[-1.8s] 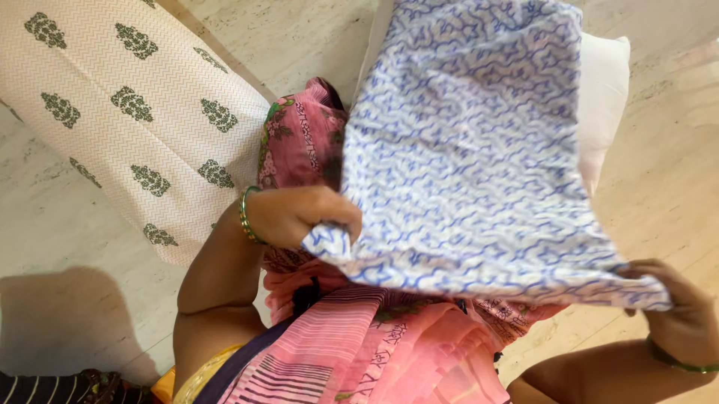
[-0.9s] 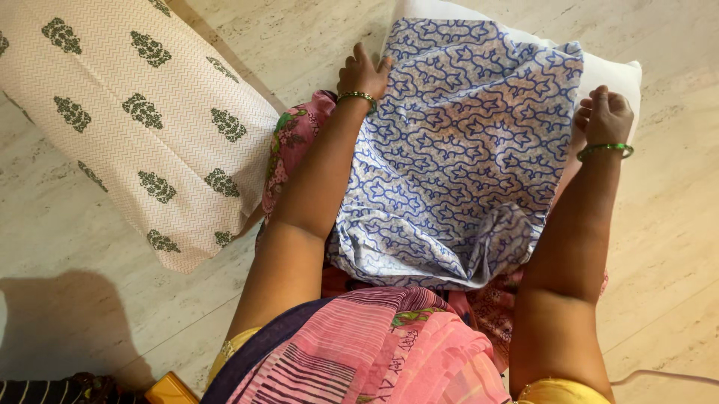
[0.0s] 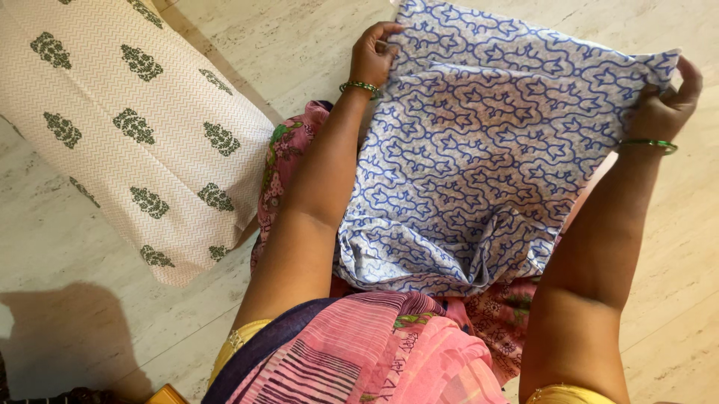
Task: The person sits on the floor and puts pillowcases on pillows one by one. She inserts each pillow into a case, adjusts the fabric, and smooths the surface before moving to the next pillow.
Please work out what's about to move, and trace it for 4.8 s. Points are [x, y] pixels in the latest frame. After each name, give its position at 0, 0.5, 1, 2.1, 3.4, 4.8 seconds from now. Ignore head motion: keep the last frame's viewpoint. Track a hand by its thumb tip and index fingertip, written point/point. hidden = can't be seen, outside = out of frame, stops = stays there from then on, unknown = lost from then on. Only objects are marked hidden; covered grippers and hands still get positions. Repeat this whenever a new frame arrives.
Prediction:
blue and white patterned pillowcase: [477, 146] [468, 155] [476, 145] [497, 138] [499, 171] [509, 116]
left hand: [398, 50]/[400, 27] [400, 67]/[404, 43] [410, 52]/[392, 38] [426, 100]/[423, 75] [351, 271]/[375, 262] [411, 96]/[397, 72]
right hand: [645, 91]/[674, 64] [439, 133]/[438, 105] [601, 112]/[620, 100] [561, 192]/[575, 177] [600, 310]/[599, 281] [614, 171]/[623, 161]

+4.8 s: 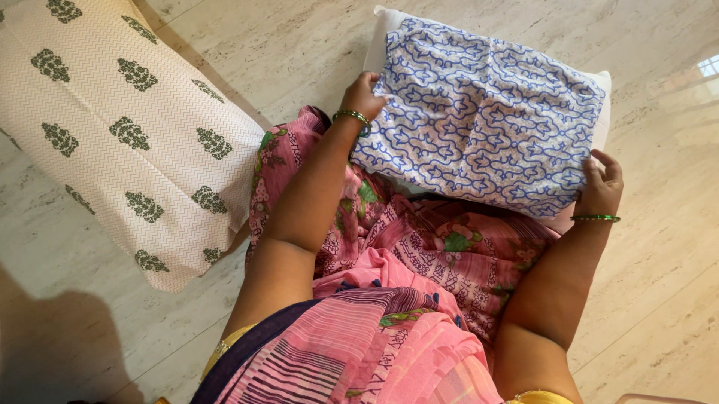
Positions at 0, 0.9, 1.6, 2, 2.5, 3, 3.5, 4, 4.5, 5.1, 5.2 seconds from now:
blue and white patterned pillowcase: [485, 114] [487, 108] [484, 121] [485, 103] [485, 110] [488, 112] [511, 147] [541, 102] [486, 107] [490, 98] [491, 100]
left hand: [391, 99]/[377, 78] [390, 99]/[366, 66] [367, 152]/[379, 129] [424, 132]/[423, 102] [419, 145]/[419, 112] [388, 139]/[366, 105] [395, 117]/[399, 90] outside [390, 100]/[375, 87] [393, 95]/[384, 82] [393, 100]/[384, 86]
right hand: [587, 162]/[594, 151] [582, 152]/[610, 137] [560, 205]/[572, 192] [438, 116]/[447, 94] [552, 115]/[567, 101] [552, 183]/[573, 173] [662, 216]/[675, 206] outside [572, 154]/[587, 148] [578, 152]/[592, 144] [579, 154]/[593, 146]

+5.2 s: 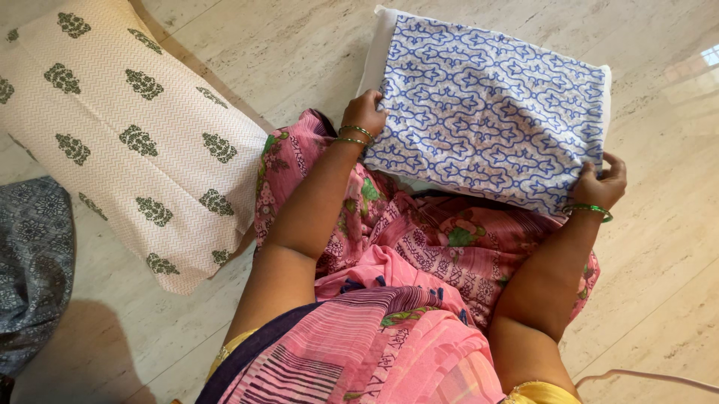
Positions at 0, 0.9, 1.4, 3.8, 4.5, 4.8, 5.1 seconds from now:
blue and white patterned pillowcase: [491, 112] [490, 110] [491, 115] outside stops
cream pillowcase with green motifs: [131, 138] [131, 138] [131, 138] [131, 138] [153, 124] [248, 55] [327, 55]
left hand: [389, 110]/[380, 96] [386, 109]/[372, 86] [415, 135]/[399, 95] [124, 211]/[83, 212] [175, 171]/[124, 165] [253, 110]/[237, 113] [323, 103]/[320, 106]
right hand: [587, 161]/[601, 153] [581, 172]/[604, 163] [481, 120]/[495, 96] [544, 162]/[555, 148] [232, 181]/[211, 136] [311, 123]/[310, 81] [390, 114]/[398, 83]

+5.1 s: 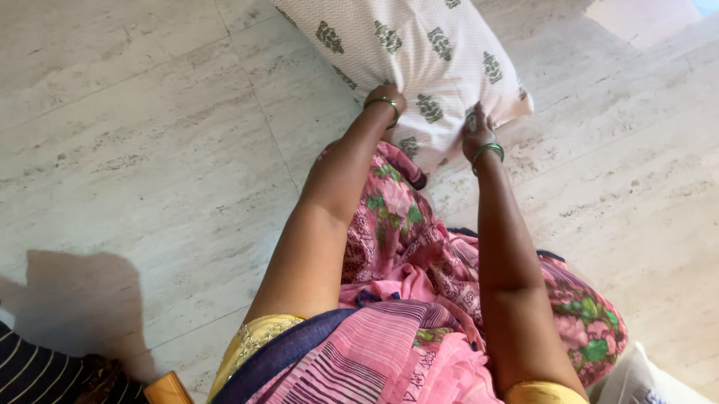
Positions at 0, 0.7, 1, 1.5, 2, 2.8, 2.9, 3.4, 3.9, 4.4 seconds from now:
cream pillowcase with green motifs: [410, 56] [491, 129] [493, 136] [500, 142] [496, 139] [511, 149] [514, 150] [519, 147] [500, 143] [503, 148]
large white pillow: hidden hidden hidden hidden [514, 238] [531, 242] [533, 243] [535, 235] [494, 233] [477, 229]
left hand: [401, 100]/[395, 103] [494, 197]/[479, 196] [502, 227]/[483, 221] [517, 277]/[511, 234] [489, 219]/[495, 203] [506, 240]/[507, 210] [505, 239]/[511, 210] [486, 196]/[503, 177] [467, 175]/[476, 146] [516, 267]/[538, 247]
right hand: [465, 126]/[480, 98] [538, 223]/[544, 223] [529, 237]/[541, 236] [533, 251]/[535, 239] [524, 248]/[521, 250] [535, 249]/[523, 247] [540, 250]/[528, 248] [550, 263]/[539, 263] [505, 268]/[503, 279] [524, 241]/[519, 241]

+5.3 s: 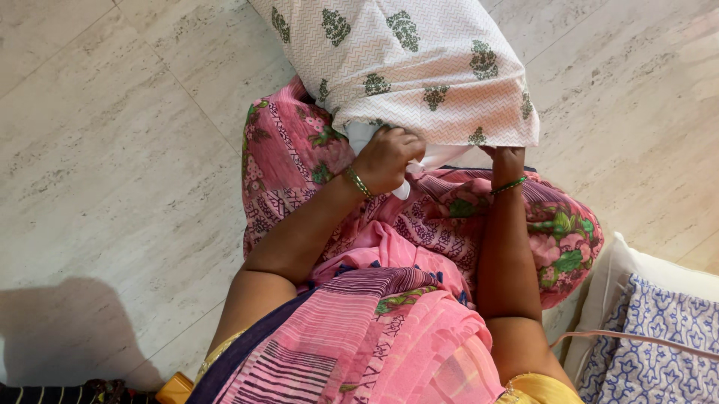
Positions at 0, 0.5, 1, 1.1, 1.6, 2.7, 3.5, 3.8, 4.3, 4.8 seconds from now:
cream pillowcase with green motifs: [410, 62] [404, 61] [421, 67] [421, 68] [430, 69] [449, 53] [445, 48] [437, 45] [443, 42] [443, 38]
large white pillow: [404, 146] [388, 152] [388, 153] [388, 151] [400, 159] [443, 166] [438, 168] [424, 166] [432, 156] [447, 154]
left hand: [408, 164]/[417, 159] [427, 196]/[437, 164] [484, 165]/[487, 142] [482, 164]/[485, 145] [468, 185]/[468, 184] [362, 117]/[362, 84] [365, 103]/[361, 85] [351, 76]/[349, 66] [358, 85]/[354, 70] [401, 112]/[392, 76]
right hand: [495, 123]/[504, 109] [494, 102]/[495, 85] [483, 152]/[490, 138] [482, 157]/[488, 141] [500, 140]/[505, 132] [373, 194]/[373, 151] [371, 181]/[384, 184] [349, 222]/[365, 221] [426, 162]/[434, 151] [536, 126]/[539, 123]

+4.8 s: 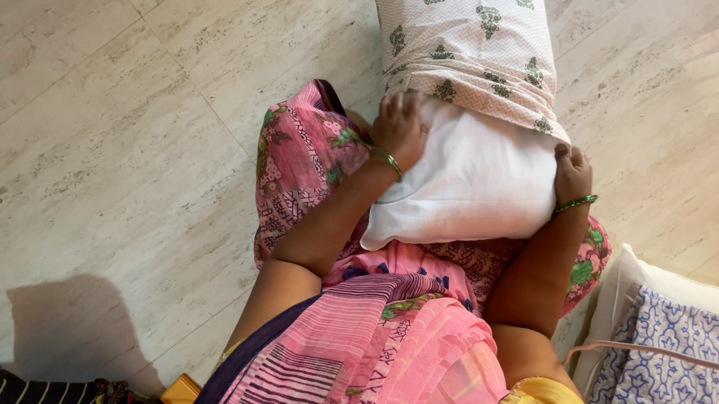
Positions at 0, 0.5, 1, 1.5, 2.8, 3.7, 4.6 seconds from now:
cream pillowcase with green motifs: [472, 56] [467, 59] [479, 56] [496, 42] [468, 46] [465, 36] [465, 41]
large white pillow: [472, 166] [435, 157] [443, 163] [470, 164] [455, 160] [452, 144] [439, 146]
left hand: [429, 124]/[422, 90] [508, 210]/[526, 201] [502, 233]/[515, 232] [465, 163]/[466, 149] [393, 91]/[386, 75] [385, 69]/[377, 61] [484, 172]/[497, 170]
right hand: [558, 143]/[560, 141] [526, 174]/[519, 163] [532, 151]/[539, 144] [532, 136]/[540, 128] [388, 154]/[403, 170] [398, 156]/[405, 153] [521, 143]/[528, 137]

